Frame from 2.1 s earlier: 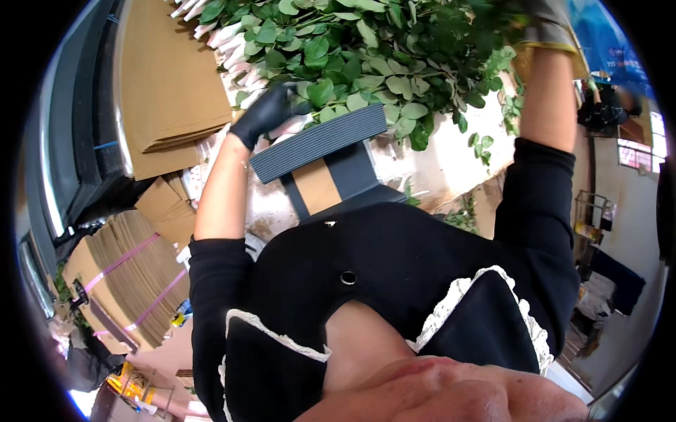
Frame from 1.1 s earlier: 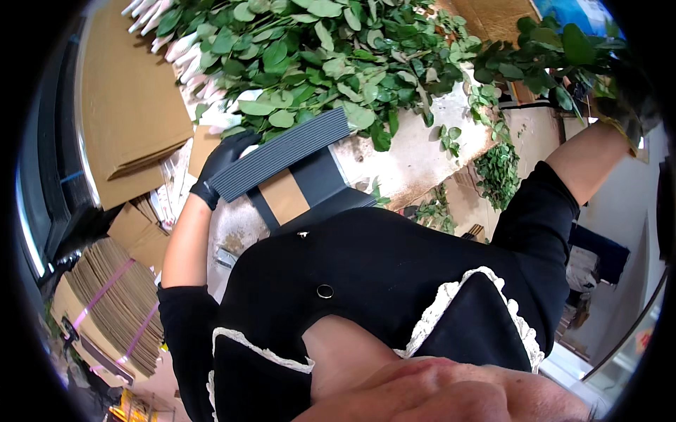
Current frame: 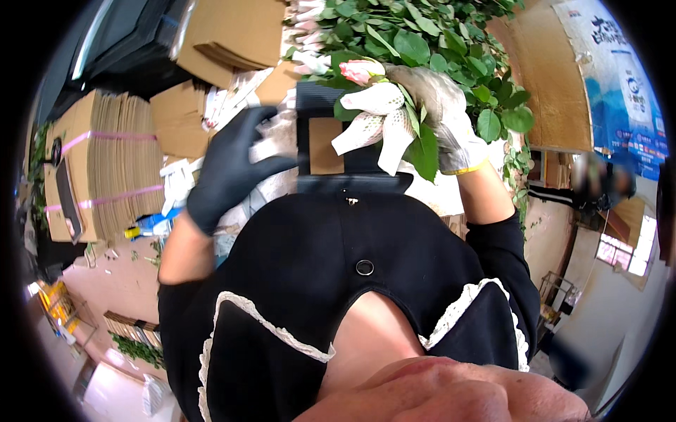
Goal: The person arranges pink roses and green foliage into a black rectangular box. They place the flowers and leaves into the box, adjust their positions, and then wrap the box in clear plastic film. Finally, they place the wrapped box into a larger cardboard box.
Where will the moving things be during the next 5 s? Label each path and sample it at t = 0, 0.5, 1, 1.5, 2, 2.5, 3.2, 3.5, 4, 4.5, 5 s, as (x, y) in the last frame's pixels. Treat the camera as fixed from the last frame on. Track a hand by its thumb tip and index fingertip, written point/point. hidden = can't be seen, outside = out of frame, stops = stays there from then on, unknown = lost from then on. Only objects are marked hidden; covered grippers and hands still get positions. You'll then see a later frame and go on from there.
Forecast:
bunch of pink roses: (407, 111) (377, 93) (478, 89) (479, 102) (618, 191) (340, 150) (364, 143) (346, 149) (325, 147) (325, 145) (333, 135)
white mesh bud sleeves: (375, 121) (324, 144) (275, 165) (222, 196) hidden hidden hidden hidden hidden hidden hidden
left hand: (284, 150)/(281, 114) (255, 181)/(274, 157) (293, 149)/(280, 155) (228, 164)/(218, 174) (319, 149)/(322, 151) (315, 149)/(328, 129) (346, 177)/(354, 175) (321, 182)/(328, 182) (319, 175)/(333, 145) (319, 180)/(323, 174) (318, 181)/(322, 165)
right hand: (392, 107)/(390, 70) (382, 91)/(381, 53) (486, 63)/(463, 41) (484, 83)/(476, 60) (645, 201)/(642, 137) (359, 163)/(358, 154) (378, 160)/(371, 136) (365, 167)/(357, 146) (357, 166)/(353, 157) (355, 159)/(343, 146) (362, 145)/(347, 130)

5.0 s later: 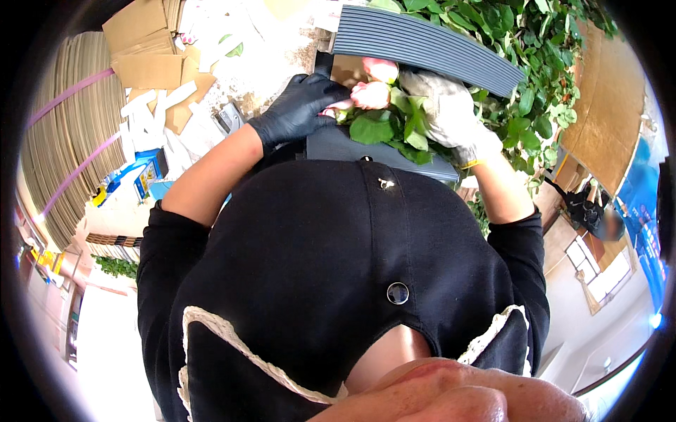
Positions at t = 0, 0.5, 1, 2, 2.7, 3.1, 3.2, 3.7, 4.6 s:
bunch of pink roses: (389, 111) (383, 111) (402, 111) (404, 116) (385, 117) stops
pink rose stem: hidden hidden hidden hidden (475, 14) (539, 132) (444, 118) (377, 78) (377, 61)
left hand: (332, 123)/(340, 103) (333, 118)/(354, 82) (336, 113)/(348, 95) (326, 88)/(344, 73) (337, 93)/(348, 68) (332, 84)/(339, 63) (337, 83)/(341, 62) (332, 86)/(334, 63) (336, 83)/(354, 67)
right hand: (404, 99)/(390, 74) (405, 103)/(386, 76) (439, 105)/(425, 85) (439, 112)/(445, 105) (507, 42)/(506, 28) (581, 190)/(595, 173) (526, 165)/(542, 145) (380, 89)/(375, 75) (390, 74)/(376, 60)

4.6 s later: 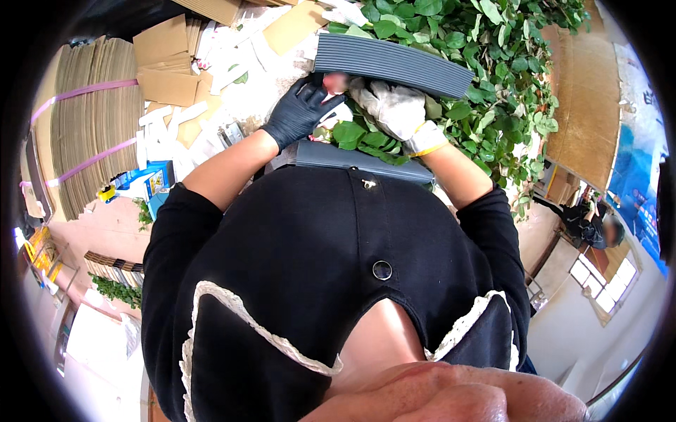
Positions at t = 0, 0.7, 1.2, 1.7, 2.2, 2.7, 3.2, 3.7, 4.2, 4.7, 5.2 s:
bunch of pink roses: (361, 135) (361, 135) (343, 123) (343, 122) (344, 121) (346, 122) (353, 120) (360, 129) stops
black corrugated wrapping sheet: (391, 72) (391, 72) (391, 72) (391, 72) (391, 72) (391, 72) (391, 72) (391, 72) (391, 72) (391, 72) (347, 71)
left hand: (326, 111)/(340, 95) (252, 115)/(262, 86) (323, 127)/(339, 108) (325, 129)/(338, 108) (326, 128)/(338, 106) (321, 126)/(338, 105) (305, 132)/(302, 119) (325, 110)/(334, 84) (328, 116)/(342, 85) (326, 110)/(337, 83) (336, 127)/(356, 98)
right hand: (369, 97)/(357, 86) (411, 114)/(399, 91) (358, 133)/(363, 126) (356, 141)/(350, 139) (346, 140)/(347, 136) (352, 142)/(347, 136) (371, 143)/(370, 131) (369, 116)/(363, 104) (362, 104)/(362, 98) (365, 111)/(360, 104) (330, 56)/(334, 35)

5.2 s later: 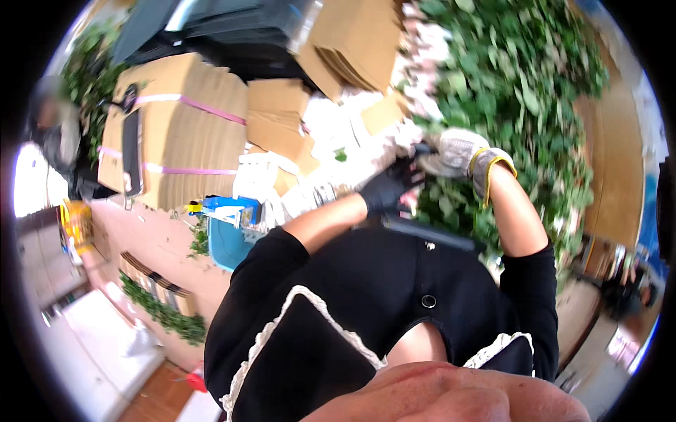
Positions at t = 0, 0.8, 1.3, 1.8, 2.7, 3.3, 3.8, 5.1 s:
black corrugated wrapping sheet: (423, 158) (433, 191) (443, 198) (438, 181) (403, 186) (444, 169) (441, 166) (456, 193)
small brown cardboard strip: hidden hidden hidden (343, 87) (422, 196) (422, 207) (433, 199) (420, 192)
left hand: (406, 204)/(424, 180) (396, 182)/(399, 189) (410, 206)/(427, 177) (414, 198)/(429, 177) (389, 188)/(383, 191) (407, 214)/(423, 182) (398, 209)/(417, 182) (392, 211)/(401, 210)
right hand: (415, 147)/(418, 129) (450, 217)/(442, 196) (386, 142)/(374, 131) (395, 86)/(391, 74) (426, 187)/(429, 190) (424, 188)/(430, 189) (433, 214)/(427, 204) (510, 120)/(509, 113)

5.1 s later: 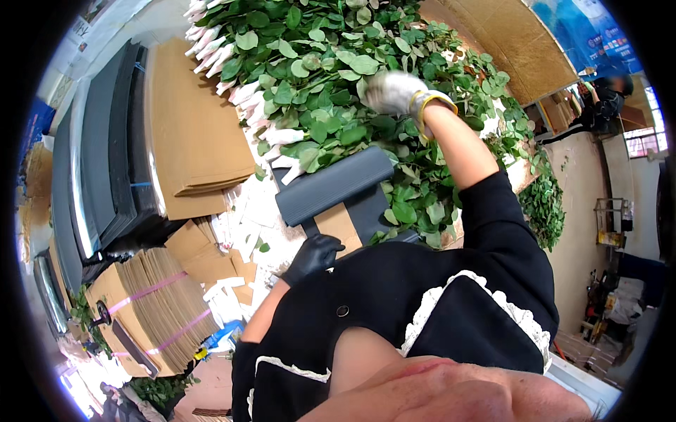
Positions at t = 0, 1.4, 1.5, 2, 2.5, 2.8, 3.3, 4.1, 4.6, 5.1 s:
black corrugated wrapping sheet: (359, 211) (338, 190) stops
pink rose stem: (343, 105) (389, 125) (394, 127) (386, 235) (368, 240) stops
pink rose stem: hidden hidden hidden (360, 99) (369, 220) stops
pink rose stem: hidden hidden hidden hidden hidden hidden hidden (318, 64) (368, 73) (321, 58)
white mesh bud sleeve: hidden hidden (297, 138) (344, 246) (334, 252) stops
left hand: (333, 254)/(340, 247) (332, 238)/(340, 235) (313, 215)/(328, 214) (344, 252)/(348, 235) (335, 252)/(339, 235) (330, 259)/(335, 238) (336, 259)/(334, 234) (337, 254)/(332, 228) stops
right hand: (370, 98)/(367, 92) (512, 60)/(502, 40) (478, 152)/(466, 131) (387, 93)/(381, 81) (410, 208)/(406, 200) (403, 122)/(398, 115) (401, 12)/(390, 2) (373, 33)/(369, 32) (489, 36)/(481, 22) (377, 121)/(376, 111)

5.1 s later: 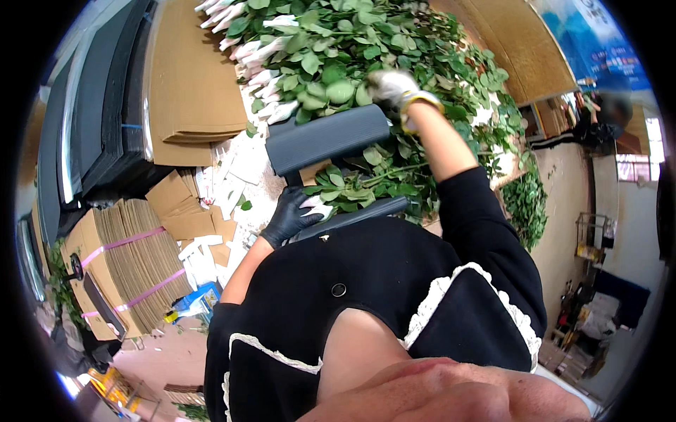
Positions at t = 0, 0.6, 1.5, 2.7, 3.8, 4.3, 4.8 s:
pink rose stem: (354, 200) (354, 200) (354, 200) (354, 200) (348, 201) (349, 203) (341, 205)
pink rose stem: (354, 186) (354, 186) (354, 186) (354, 186) (338, 187) (338, 190) (332, 191)
pink rose stem: (333, 93) (351, 175) (352, 172) (352, 172) (338, 169) (337, 173) (328, 177)
pink rose stem: hidden hidden (335, 78) (334, 158) stops
left hand: (321, 217)/(318, 192) (317, 213)/(310, 186) (309, 210)/(310, 196) (322, 203)/(315, 178) (304, 222)/(296, 212) (302, 224)/(302, 214) (321, 222)/(320, 191)
right hand: (370, 91)/(370, 82) (394, 169)/(394, 161) (384, 96)/(380, 90) (377, 180)/(367, 167) (354, 194)/(342, 179) (354, 195)/(360, 183) (349, 180)/(343, 171)

